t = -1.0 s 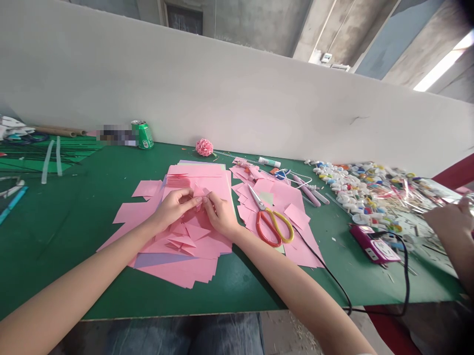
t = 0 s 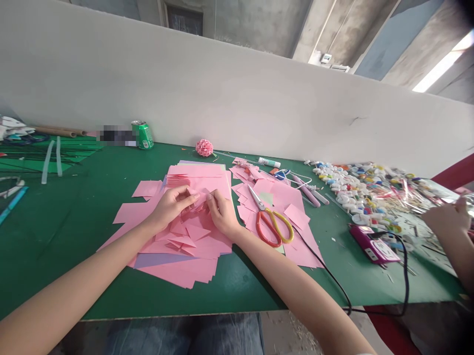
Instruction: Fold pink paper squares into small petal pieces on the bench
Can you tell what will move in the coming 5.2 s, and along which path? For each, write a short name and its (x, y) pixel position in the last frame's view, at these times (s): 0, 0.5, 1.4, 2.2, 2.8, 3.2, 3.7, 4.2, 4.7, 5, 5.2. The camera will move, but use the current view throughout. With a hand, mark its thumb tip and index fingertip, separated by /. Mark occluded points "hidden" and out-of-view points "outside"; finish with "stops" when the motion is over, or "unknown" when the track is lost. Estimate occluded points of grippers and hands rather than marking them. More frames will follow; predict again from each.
left hand: (200, 195)/(193, 203) (199, 194)/(192, 202) (199, 193)/(192, 202) (200, 194)/(192, 202) (199, 194)/(196, 197) (198, 192)/(196, 196) (198, 193)/(198, 192) stops
right hand: (209, 196)/(209, 205) (211, 195)/(208, 204) (209, 195)/(208, 205) (207, 197)/(206, 210) (202, 202)/(204, 213) (201, 202)/(203, 213) (202, 202)/(204, 213) stops

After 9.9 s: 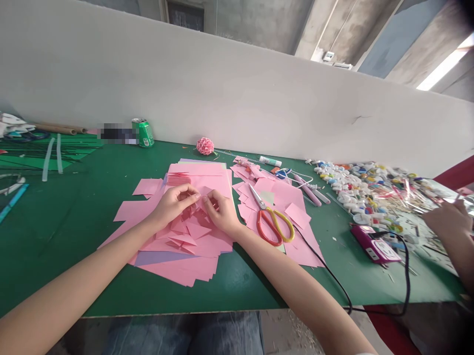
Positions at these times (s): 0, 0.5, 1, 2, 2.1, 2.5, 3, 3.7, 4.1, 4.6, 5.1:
right hand: (205, 198)/(208, 205) (203, 201)/(208, 207) (205, 199)/(206, 205) (207, 197)/(207, 203) (208, 197)/(208, 203) (210, 196)/(209, 202) (210, 197)/(210, 202) (212, 197)/(212, 201) (214, 196)/(213, 200) (215, 194)/(214, 197) (216, 193)/(215, 196)

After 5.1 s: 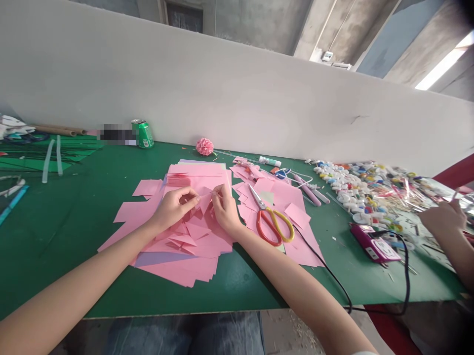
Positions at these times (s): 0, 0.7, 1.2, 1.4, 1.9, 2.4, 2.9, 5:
folded pink paper petal: (205, 202) (204, 223) stops
pink paper square: hidden hidden (212, 196) (210, 197) (206, 198) (202, 196) (199, 194) (200, 197)
left hand: (201, 199)/(198, 203) (201, 214)/(197, 218) (199, 214)/(195, 219) (200, 215)/(197, 217) (202, 205)/(209, 197) (204, 204)/(204, 184) (203, 201)/(198, 179) (204, 197)/(196, 198)
right hand: (216, 194)/(215, 197) (216, 195)/(216, 182) (213, 200)/(209, 192) (212, 201)/(207, 195) (212, 199)/(209, 193) (211, 200)/(205, 190) (208, 199)/(202, 193) (209, 197)/(209, 196)

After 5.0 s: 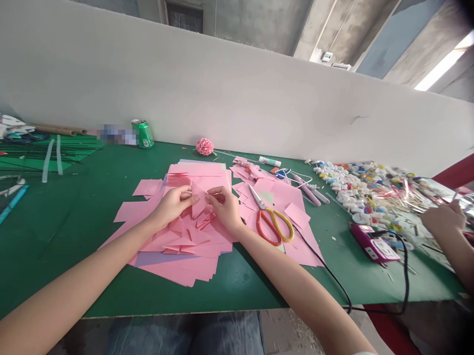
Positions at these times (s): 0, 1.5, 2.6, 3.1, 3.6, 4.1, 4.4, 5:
left hand: (203, 197)/(196, 198) (200, 194)/(191, 197) (203, 199)/(194, 203) (199, 192)/(197, 193) (198, 192)/(196, 194) (200, 192)/(197, 193) (198, 191)/(196, 187) (200, 195)/(195, 185)
right hand: (208, 197)/(209, 195) (218, 193)/(213, 191) (213, 190)/(213, 188) (216, 189)/(209, 196) (209, 197)/(209, 191) stops

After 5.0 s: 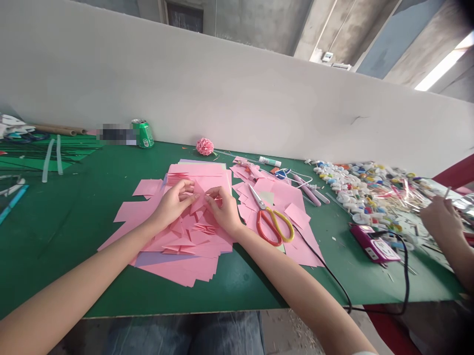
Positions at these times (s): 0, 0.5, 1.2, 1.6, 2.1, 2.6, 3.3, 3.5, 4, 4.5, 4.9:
left hand: (200, 195)/(196, 185) (201, 195)/(196, 190) (202, 196)/(204, 194) (202, 197)/(207, 192) (201, 198)/(207, 193) (201, 198)/(207, 193) (200, 199)/(205, 194) (201, 199)/(203, 195) (197, 193)/(201, 191) (197, 193)/(196, 192) (189, 189)/(197, 189)
right hand: (209, 196)/(207, 196) (205, 197)/(207, 195) (199, 206)/(201, 197) (199, 206)/(201, 198) (199, 204)/(199, 199) (200, 205)/(198, 199) (201, 205)/(198, 200) (202, 205)/(198, 202) (205, 202)/(201, 197) (213, 198)/(205, 193) (209, 198)/(204, 194)

